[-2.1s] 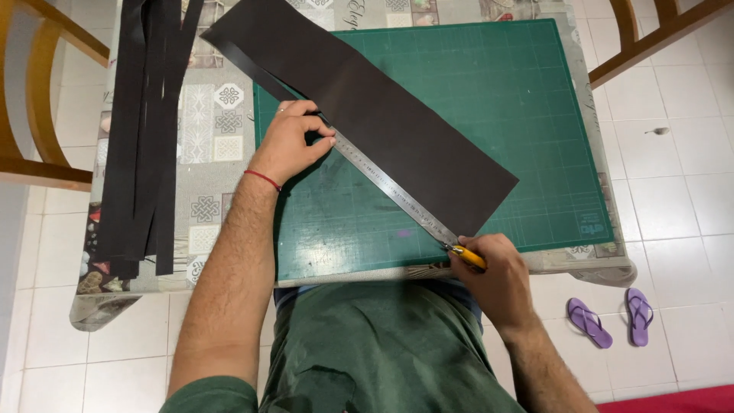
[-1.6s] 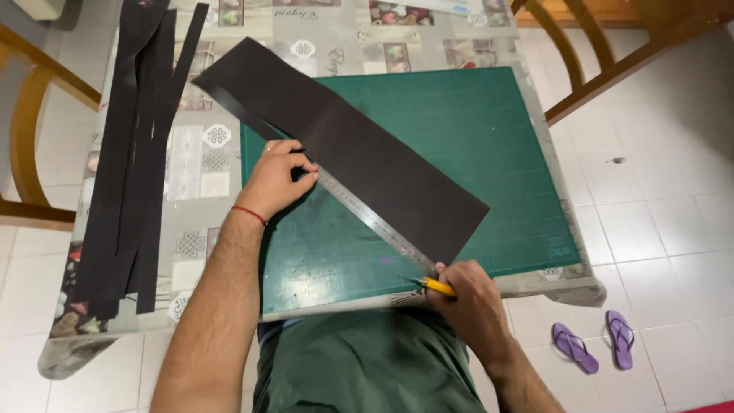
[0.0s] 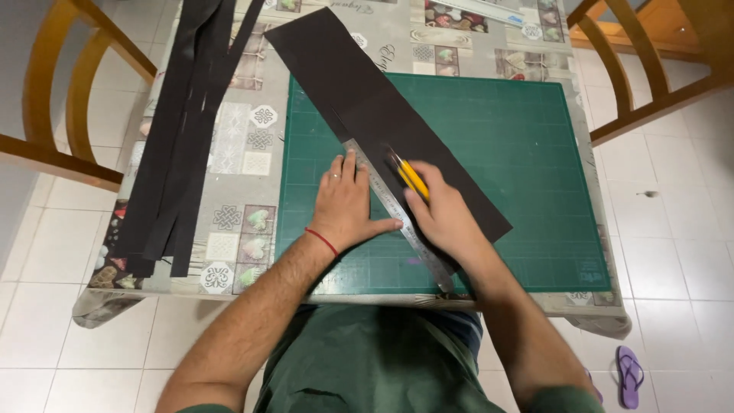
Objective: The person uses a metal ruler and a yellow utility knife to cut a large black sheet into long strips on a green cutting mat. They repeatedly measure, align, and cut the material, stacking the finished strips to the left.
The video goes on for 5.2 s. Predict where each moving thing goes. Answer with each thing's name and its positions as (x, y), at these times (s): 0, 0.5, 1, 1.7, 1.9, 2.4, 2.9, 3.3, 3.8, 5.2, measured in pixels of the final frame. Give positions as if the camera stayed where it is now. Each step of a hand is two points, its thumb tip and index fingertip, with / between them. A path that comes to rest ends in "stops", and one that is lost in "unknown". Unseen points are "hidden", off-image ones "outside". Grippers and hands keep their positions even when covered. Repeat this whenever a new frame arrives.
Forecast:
yellow utility knife: (409, 176) (374, 156) (373, 156) (371, 155) (371, 155) (371, 156) (372, 158) (373, 159) (375, 161) (467, 297)
right hand: (407, 192)/(410, 164) (382, 172)/(374, 148) (381, 174)/(373, 149) (381, 175)/(372, 148) (381, 174)/(372, 149) (381, 176)/(372, 151) (381, 176)/(372, 155) (383, 177)/(375, 153) (386, 177)/(377, 156) (489, 329)/(469, 289)

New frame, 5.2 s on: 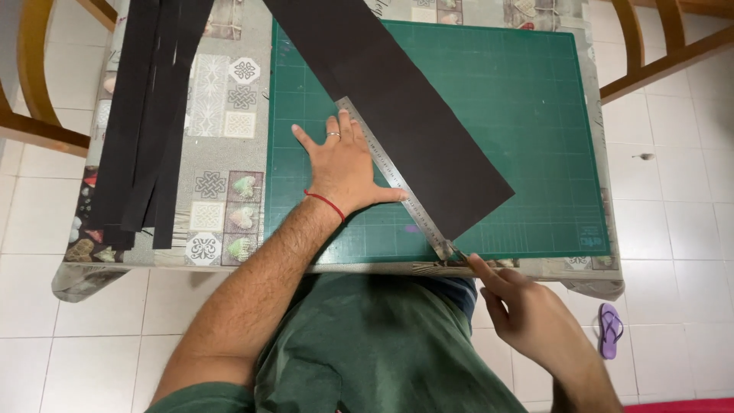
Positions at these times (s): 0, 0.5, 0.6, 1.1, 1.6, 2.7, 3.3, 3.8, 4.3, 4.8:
yellow utility knife: (470, 264) (475, 239) (469, 228) (372, 110) (372, 112) (392, 146) (453, 237) (493, 264) (480, 182) (449, 271)
metal ruler: (395, 178) (396, 179) (396, 178) (395, 178) (395, 178) (394, 178) (394, 178) (394, 178) (388, 180) (379, 193)
large black sheet: (385, 89) (385, 89) (385, 89) (385, 89) (385, 89) (385, 89) (385, 89) (385, 89) (398, 84) (419, 92)
narrow black strip: hidden hidden hidden hidden hidden hidden hidden hidden (326, 92) (320, 110)
left hand: (411, 199)/(352, 120) (412, 199)/(352, 121) (411, 199)/(353, 121) (406, 197)/(355, 125) (403, 196)/(355, 124) (407, 195)/(355, 124) (410, 197)/(350, 120) (406, 200)/(353, 119) (402, 206)/(348, 134) (382, 175)/(333, 128)
right hand: (492, 296)/(472, 256) (495, 257)/(475, 233) (490, 245)/(463, 221) (379, 131)/(372, 101) (378, 132)/(373, 102) (401, 167)/(393, 145) (474, 265)/(458, 229) (509, 291)/(498, 247) (472, 196)/(486, 182) (432, 297)/(454, 275)

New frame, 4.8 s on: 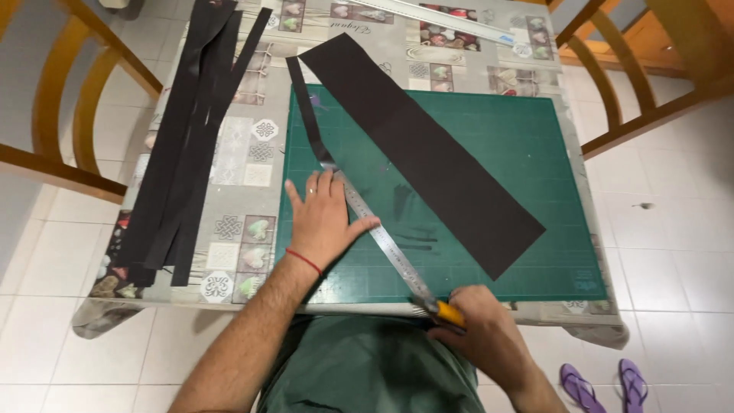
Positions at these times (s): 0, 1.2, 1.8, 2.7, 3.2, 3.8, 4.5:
yellow utility knife: (447, 312) (518, 232) (526, 264) (541, 274) (533, 276) (572, 297) (568, 264)
metal ruler: (380, 236) (432, 189) (446, 207) (461, 217) (457, 214) (469, 239) (463, 183)
large black sheet: (414, 149) (415, 160) (435, 168) (451, 174) (448, 175) (449, 193) (451, 227)
narrow black strip: (328, 164) (261, 191) (281, 183) (255, 184) (227, 157) (224, 143) (224, 143)
left hand: (382, 220)/(339, 179) (285, 196)/(272, 189) (317, 106)/(298, 84) (260, 201)/(256, 185) (245, 139)/(246, 114) (384, 175)/(381, 139) (428, 274)/(417, 225)
right hand: (431, 339)/(452, 316) (496, 230)/(504, 239) (515, 268)/(518, 264) (528, 277)/(535, 273) (519, 279)/(527, 279) (535, 298)/(551, 299) (530, 264)/(539, 257)

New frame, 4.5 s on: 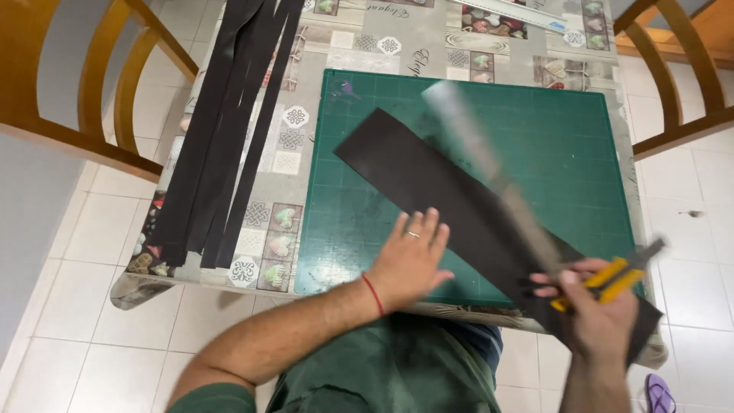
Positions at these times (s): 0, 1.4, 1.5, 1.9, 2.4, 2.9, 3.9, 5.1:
yellow utility knife: (608, 279) (481, 266) (492, 263) (511, 263) (503, 262) (502, 268) (499, 272) (486, 269)
metal ruler: (498, 184) (411, 217) (415, 220) (417, 235) (409, 237) (415, 241) (413, 246) (407, 242)
large black sheet: (482, 229) (474, 240) (486, 242) (497, 246) stops
left hand: (453, 277)/(445, 225) (381, 183)/(353, 141) (378, 189)/(350, 154) (340, 214)/(346, 191) (333, 195)/(347, 191) (337, 206)/(346, 191) (342, 217)/(333, 206) (336, 207)/(345, 204)
right hand: (564, 275)/(575, 268) (467, 278)/(476, 263) (477, 275)/(485, 261) (494, 273)/(504, 263) (490, 280)/(507, 281) (489, 286)/(504, 280) (488, 284)/(495, 283) (471, 284)/(478, 267)

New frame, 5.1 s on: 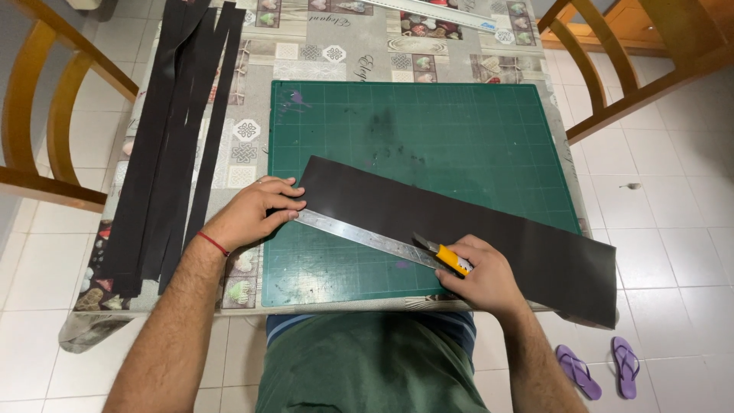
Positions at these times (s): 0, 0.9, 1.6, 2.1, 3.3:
metal ruler: (372, 240) (365, 235) (364, 235) (372, 237) (371, 225)
left hand: (297, 215)/(306, 210) (288, 207)/(298, 207) (291, 212)/(295, 211) (297, 219)/(295, 214) (305, 192)/(301, 192)

